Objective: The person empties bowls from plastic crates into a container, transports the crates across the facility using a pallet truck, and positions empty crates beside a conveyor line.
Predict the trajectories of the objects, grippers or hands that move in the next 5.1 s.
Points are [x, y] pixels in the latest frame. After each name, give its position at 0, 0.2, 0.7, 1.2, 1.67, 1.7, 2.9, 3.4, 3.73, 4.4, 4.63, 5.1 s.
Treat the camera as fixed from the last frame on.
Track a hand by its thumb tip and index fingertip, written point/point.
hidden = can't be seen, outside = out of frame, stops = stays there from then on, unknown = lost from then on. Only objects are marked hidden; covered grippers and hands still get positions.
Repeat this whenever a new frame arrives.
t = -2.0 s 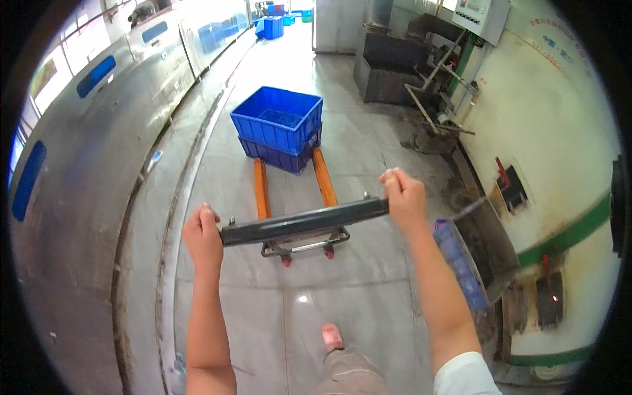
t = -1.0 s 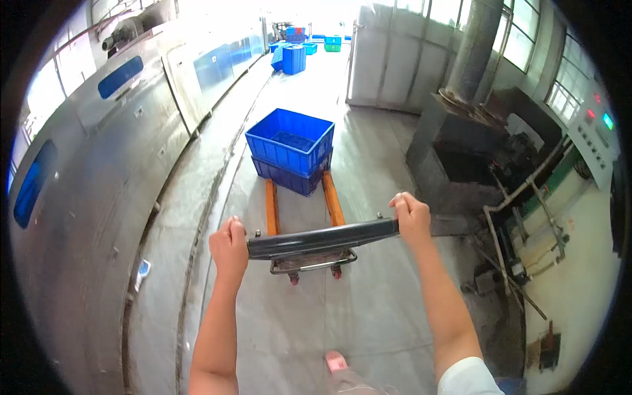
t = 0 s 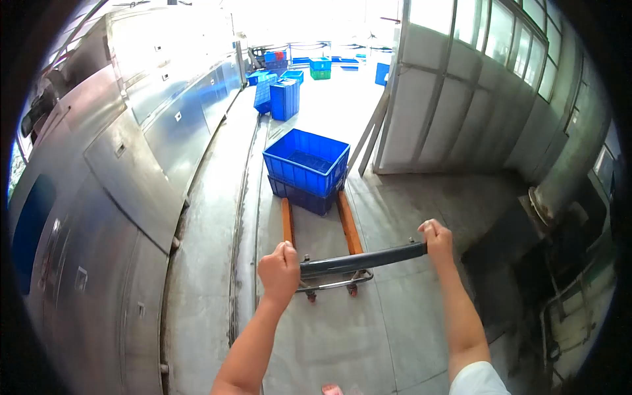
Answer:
orange pallet truck with black handle: [325, 259] [312, 219] [272, 127] [285, 73] [309, 76] [311, 77] [340, 69] [345, 82] [361, 121] [356, 87] stops
blue crate with scuffed bottom: [306, 161] [310, 145] [313, 117] [327, 96] [337, 88] [337, 88] [349, 72] [354, 71] [362, 84] [362, 84] [362, 84] [367, 104]
dark navy crate: [306, 197] [309, 177] [308, 139] [320, 110] [328, 96] [329, 96] [344, 77] [346, 75] [354, 92] stops
left hand: [288, 243]/[291, 254] [273, 214]/[275, 227] [235, 151]/[240, 163] [265, 130]/[267, 139] [316, 105]/[315, 113] [316, 102]/[316, 110] [350, 81]/[349, 85] [373, 84]/[371, 86] [358, 100]/[357, 102] [301, 109]/[297, 112] [308, 95]/[305, 98] [280, 106]/[278, 107]
right hand: [431, 221]/[426, 228] [420, 204]/[415, 212] [352, 170]/[351, 176] [363, 144]/[361, 149] [408, 119]/[403, 125] [407, 116]/[402, 122] [409, 90]/[407, 94] [430, 103]/[430, 105] [450, 119]/[450, 127] [362, 120]/[364, 128] [354, 118]/[353, 129] [353, 140]/[355, 145]

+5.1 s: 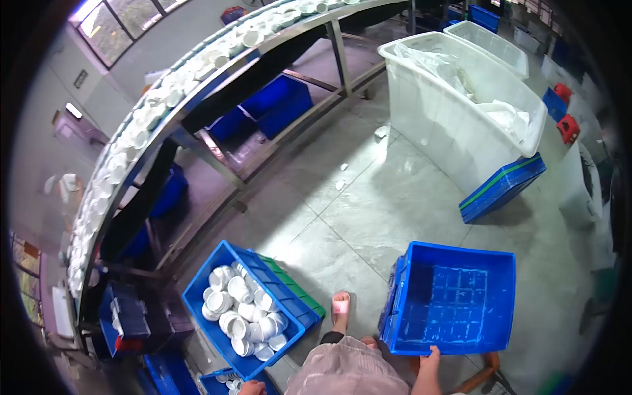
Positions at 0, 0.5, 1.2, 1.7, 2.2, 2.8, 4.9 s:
blue crate with scuffed bottom: [452, 298] [452, 263] [297, 187] [264, 103] stops
dark navy crate: [389, 306] [389, 306] [389, 306] [389, 306] [389, 306] [428, 323] [335, 73]
left hand: [263, 382]/[263, 388] [374, 299]/[370, 295] [271, 253]/[276, 250] [302, 144]/[311, 148] [260, 266]/[260, 272] [346, 306]/[333, 303] [277, 361]/[274, 365]
right hand: [430, 346]/[433, 342] [463, 340]/[468, 328] [333, 207]/[339, 209] [333, 185]/[337, 181] [342, 388]/[344, 389] outside [396, 264]/[394, 263]

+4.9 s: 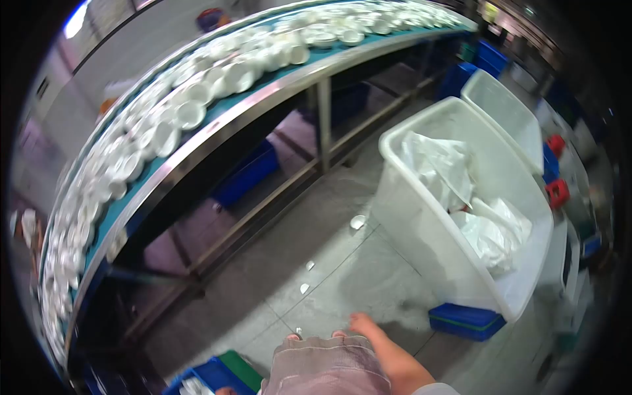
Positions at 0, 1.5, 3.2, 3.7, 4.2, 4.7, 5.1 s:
plain blue crate: hidden hidden outside outside outside outside [344, 363]
left hand: [238, 388]/[236, 392] [395, 394]/[397, 389] outside unknown
right hand: [363, 320]/[362, 317] [276, 340]/[273, 340] [346, 385]/[350, 382] unknown

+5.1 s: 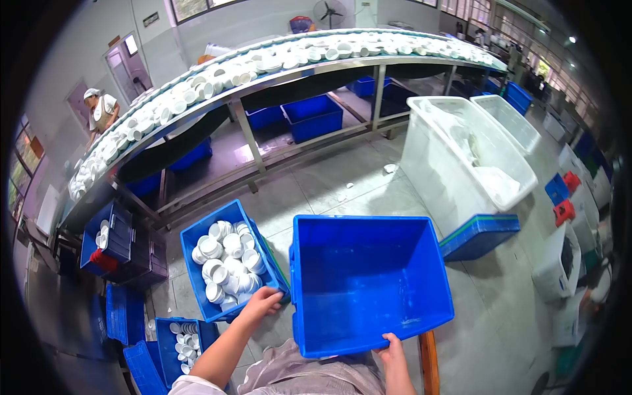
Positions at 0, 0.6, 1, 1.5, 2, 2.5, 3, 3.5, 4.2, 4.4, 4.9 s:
plain blue crate: [367, 283] [385, 231] [348, 190] [315, 133] stops
left hand: [280, 293]/[279, 295] [261, 351]/[264, 355] [290, 377]/[295, 382] [354, 339]/[356, 338] [446, 340]/[450, 337] [389, 358]/[391, 356] outside outside outside outside unknown
right hand: [385, 336]/[385, 327] [408, 273]/[406, 271] [385, 226]/[383, 225] [352, 107]/[349, 109] [392, 190]/[392, 193] [350, 237]/[350, 239] [347, 250]/[349, 249] [344, 268]/[346, 267] outside outside outside

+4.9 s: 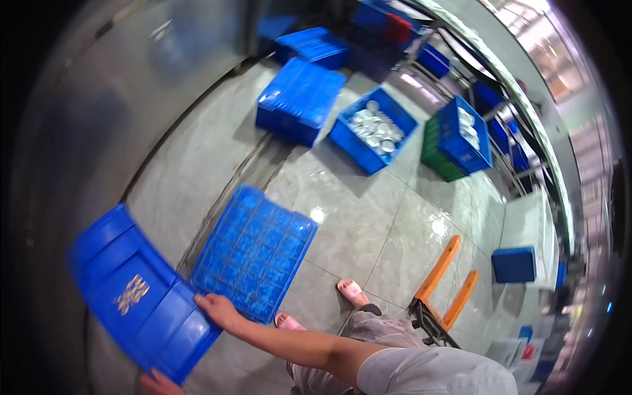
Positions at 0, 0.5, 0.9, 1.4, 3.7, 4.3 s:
blue crate with printed characters: [141, 294] [335, 162] [468, 170] [501, 185] hidden hidden
left hand: [152, 370]/[148, 374] [208, 196]/[209, 199] [386, 136]/[383, 145] [468, 195]/[460, 196] [426, 137]/[424, 136] [476, 215]/[473, 213]
right hand: [197, 299]/[203, 307] [269, 230]/[277, 229] [385, 206]/[391, 212] [418, 272]/[406, 266] [407, 238]/[407, 234] [410, 218]/[406, 218]

